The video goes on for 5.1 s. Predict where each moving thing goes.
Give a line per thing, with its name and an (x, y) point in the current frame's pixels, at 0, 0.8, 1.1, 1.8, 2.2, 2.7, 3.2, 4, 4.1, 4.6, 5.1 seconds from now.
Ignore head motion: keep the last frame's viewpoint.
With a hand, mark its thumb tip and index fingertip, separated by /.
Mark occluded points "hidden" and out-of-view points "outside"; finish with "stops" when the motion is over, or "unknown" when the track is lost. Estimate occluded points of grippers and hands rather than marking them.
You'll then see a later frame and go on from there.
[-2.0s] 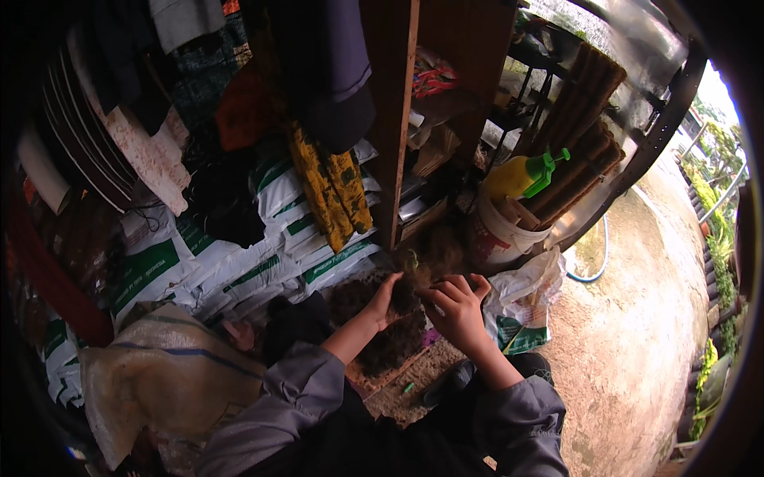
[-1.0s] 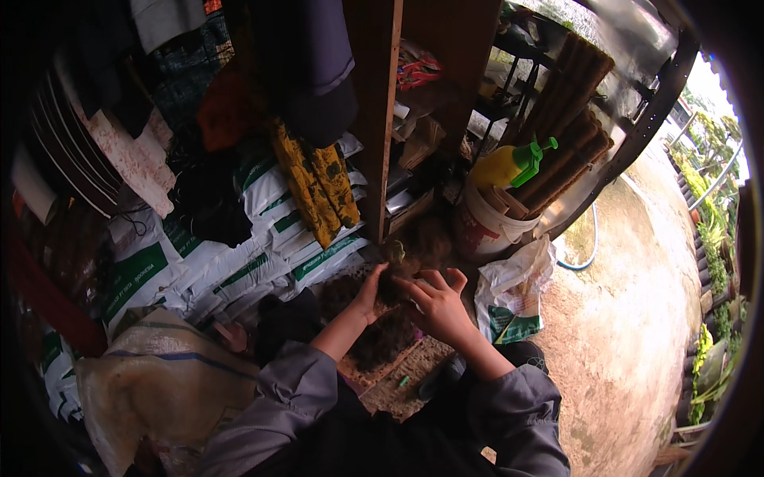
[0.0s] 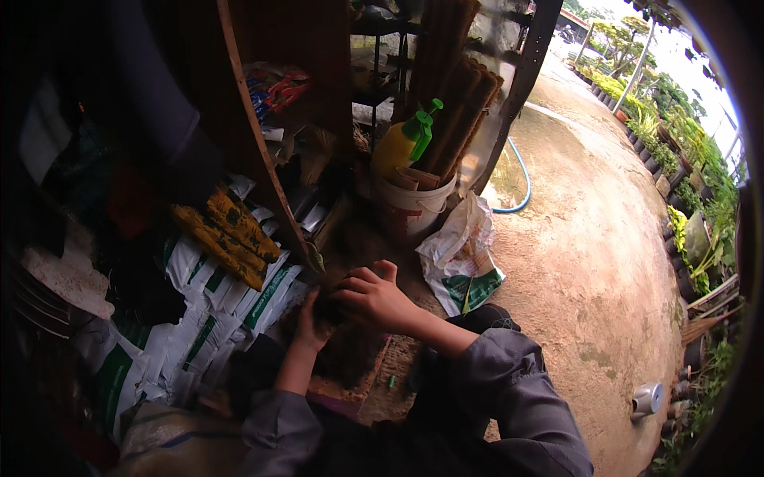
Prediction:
fiber-wrapped soil ball with snake plant leaf: (328, 308) (345, 318) (339, 310) (330, 310) (326, 314) (333, 315) (336, 311) (345, 311) (344, 314) (336, 317) (329, 318)
left hand: (311, 287)/(334, 282) (334, 296)/(355, 293) (319, 292)/(340, 287) (312, 293)/(329, 287) (308, 295)/(327, 291) (318, 294)/(338, 293) (318, 291)/(338, 290) (332, 291)/(336, 294) (331, 295)/(334, 296) (324, 301)/(328, 299) (302, 295)/(328, 291)
right hand: (349, 313)/(334, 297) (369, 305)/(356, 293) (368, 307)/(353, 294) (350, 331)/(332, 313) (342, 334)/(321, 317) (344, 333)/(325, 316) (348, 333)/(328, 307) (363, 332)/(342, 314) (360, 328)/(338, 313) (372, 314)/(336, 304) (364, 307)/(328, 303)

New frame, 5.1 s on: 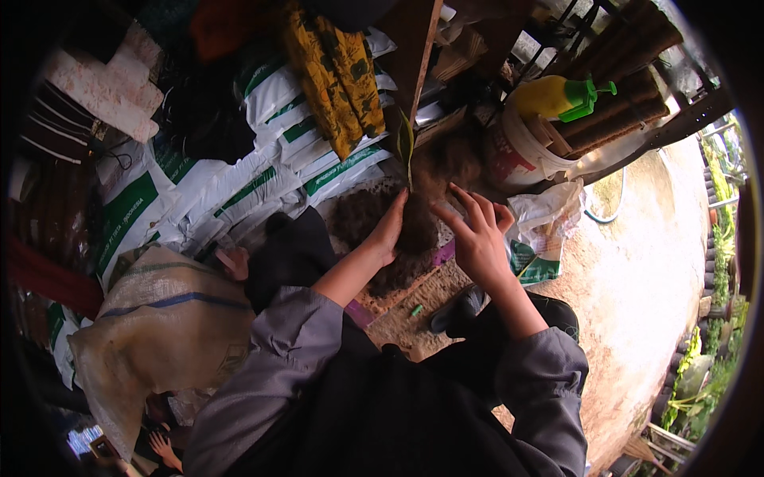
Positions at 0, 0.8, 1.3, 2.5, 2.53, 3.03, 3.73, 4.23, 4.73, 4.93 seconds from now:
fiber-wrapped soil ball with snake plant leaf: (415, 225) (414, 215) (405, 185) (331, 177) (330, 177) (343, 176) (330, 176) (347, 176) stops
left hand: (403, 187)/(428, 195) (404, 182)/(426, 192) (389, 158)/(407, 164) (303, 159)/(341, 154) (303, 160)/(341, 154) (318, 158)/(350, 154) (303, 162)/(338, 154) (320, 157)/(354, 153) unknown
right hand: (464, 235)/(434, 212) (497, 223)/(490, 183) (419, 267)/(416, 253) (406, 265)/(404, 259) (406, 265)/(405, 259) (411, 258)/(409, 255) (416, 240)/(415, 235) (409, 253)/(419, 260) (403, 259)/(415, 257) (401, 264)/(415, 258)

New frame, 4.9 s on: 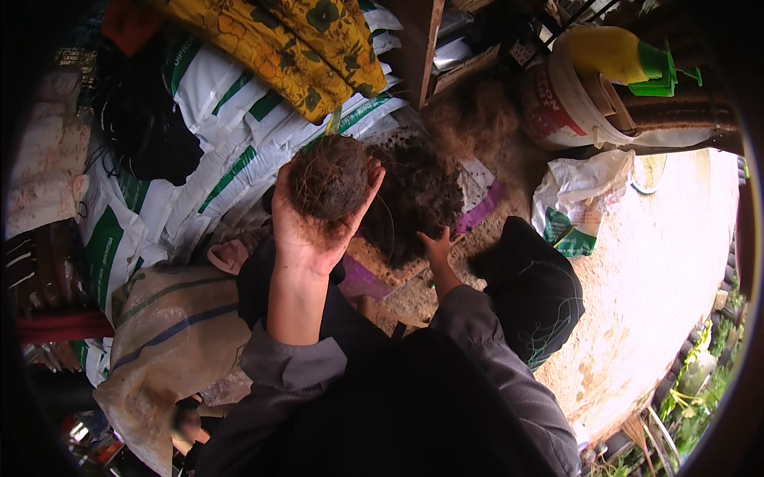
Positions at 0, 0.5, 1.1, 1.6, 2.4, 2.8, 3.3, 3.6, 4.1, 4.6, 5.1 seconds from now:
fiber-wrapped soil ball with snake plant leaf: (330, 179) (331, 180) (331, 178) (343, 174) (430, 170) (461, 208) (459, 226) (485, 260) (506, 274) (507, 224) (483, 236)
tuft of dark coconut fiber: hidden hidden hidden (424, 211) (518, 166) (520, 236) (512, 223) (541, 231) (564, 225) (542, 214) hidden
left hand: (290, 157)/(337, 142) (292, 157)/(337, 143) (292, 157)/(337, 143) (303, 148)/(344, 136) (395, 139)/(435, 138) (444, 158)/(491, 165) (462, 195)/(481, 197) (504, 271)/(503, 227) (515, 295)/(525, 247) (516, 248)/(523, 191) (487, 246)/(496, 196)
right hand: (420, 230)/(436, 222) (415, 221)/(435, 214) (408, 213)/(420, 199) (417, 219)/(428, 204) (543, 167)/(548, 151) (529, 232)/(527, 211) (517, 244)/(526, 209) (539, 249)/(547, 213) (572, 238)/(582, 213) (549, 255)/(557, 225) (523, 264)/(526, 226)

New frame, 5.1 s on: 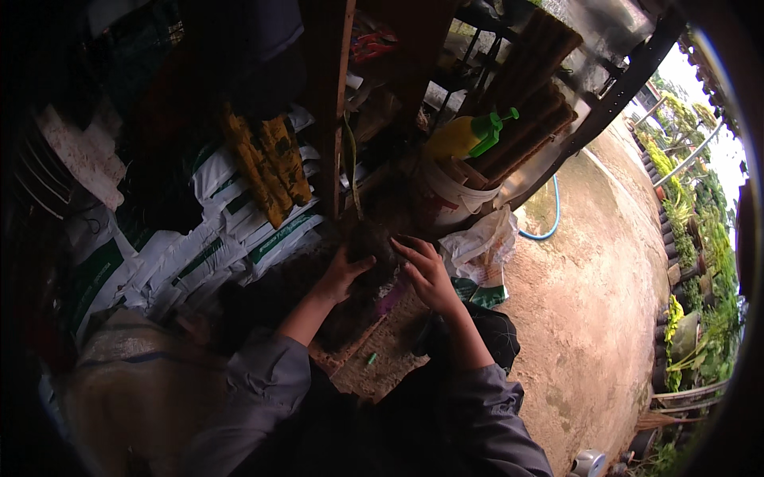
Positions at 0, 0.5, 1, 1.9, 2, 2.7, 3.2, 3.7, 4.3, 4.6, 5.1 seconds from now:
fiber-wrapped soil ball with snake plant leaf: (371, 255) (376, 264) (378, 268) (368, 272) (367, 272) (357, 264) (363, 268) (372, 270) (369, 264) (368, 263) (368, 270)
left hand: (372, 255)/(375, 234) (377, 249)/(382, 233) (380, 257)/(381, 236) (374, 268)/(378, 228) (367, 264)/(378, 227) (334, 233)/(367, 218) (337, 233)/(374, 223) (356, 242)/(374, 224) (345, 232)/(369, 219) (345, 234)/(366, 220) (366, 248)/(372, 225)
right hand: (403, 268)/(395, 244) (422, 261)/(414, 244) (404, 273)/(397, 248) (414, 271)/(408, 238) (414, 277)/(407, 242) (378, 286)/(377, 251) (383, 282)/(379, 252) (394, 266)/(391, 240) (379, 274)/(377, 247) (385, 275)/(383, 245) (408, 267)/(408, 236)

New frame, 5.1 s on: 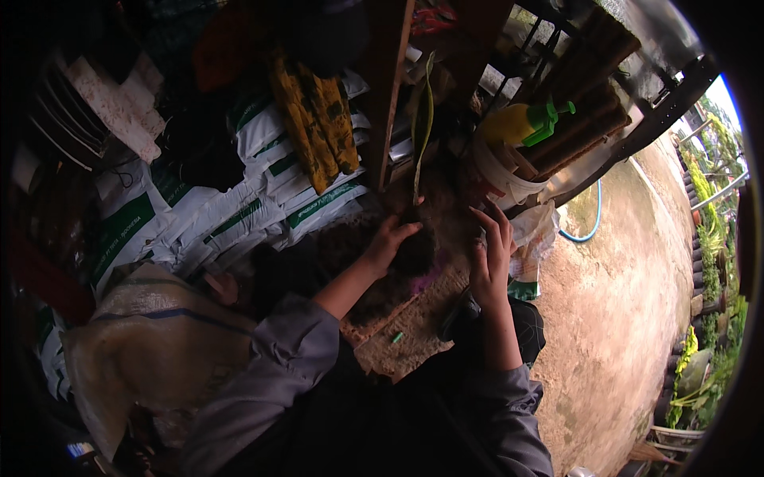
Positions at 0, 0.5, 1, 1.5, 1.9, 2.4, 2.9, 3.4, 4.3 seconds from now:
fiber-wrapped soil ball with snake plant leaf: (413, 244) (411, 244) (409, 244) (395, 244) (396, 245) (399, 245) (399, 235) (413, 243) (416, 259)
left hand: (414, 222)/(423, 199) (408, 224)/(422, 195) (409, 223)/(421, 195) (372, 207)/(415, 196) (372, 206)/(420, 199) (379, 208)/(421, 203) (380, 201)/(415, 201) (404, 209)/(424, 215) (431, 235)/(436, 238)
right hand: (456, 247)/(460, 214) (433, 257)/(433, 226) (432, 250)/(431, 219) (412, 278)/(411, 243) (423, 275)/(427, 235) (415, 279)/(413, 242) (406, 280)/(405, 249) (415, 281)/(412, 257) (428, 289)/(427, 265)

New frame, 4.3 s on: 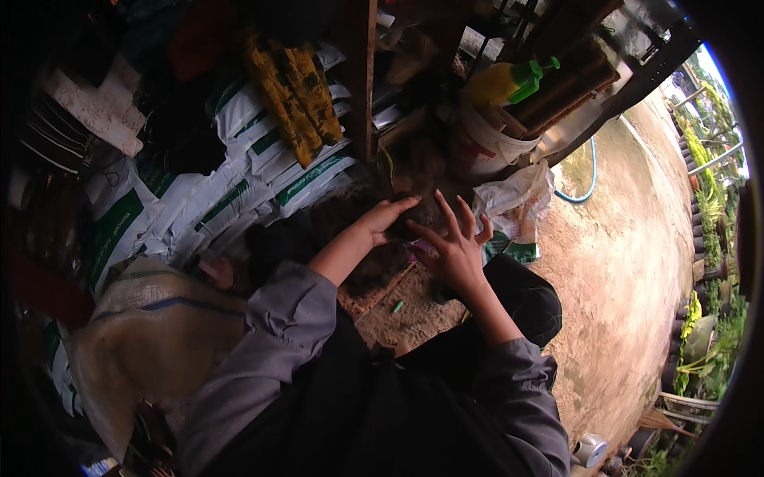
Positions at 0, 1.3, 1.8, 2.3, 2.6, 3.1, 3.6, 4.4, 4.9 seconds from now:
fiber-wrapped soil ball with snake plant leaf: (405, 223) (406, 215) (401, 212) (401, 206) (401, 206) (393, 196) (407, 193) (411, 189) (401, 190)
left hand: (417, 197)/(424, 200) (408, 192)/(418, 194) (401, 183)/(418, 189) (392, 180)/(415, 183) (386, 175)/(419, 174) (372, 172)/(400, 158) (385, 168)/(410, 156) (388, 159)/(424, 155) (386, 160)/(415, 156)
right hand: (419, 253)/(415, 227) (420, 236)/(416, 221) (422, 235)/(419, 208) (422, 231)/(419, 209) (425, 230)/(416, 204) (420, 228)/(426, 192) (415, 225)/(430, 188) (419, 218)/(433, 179) (408, 230)/(419, 184)

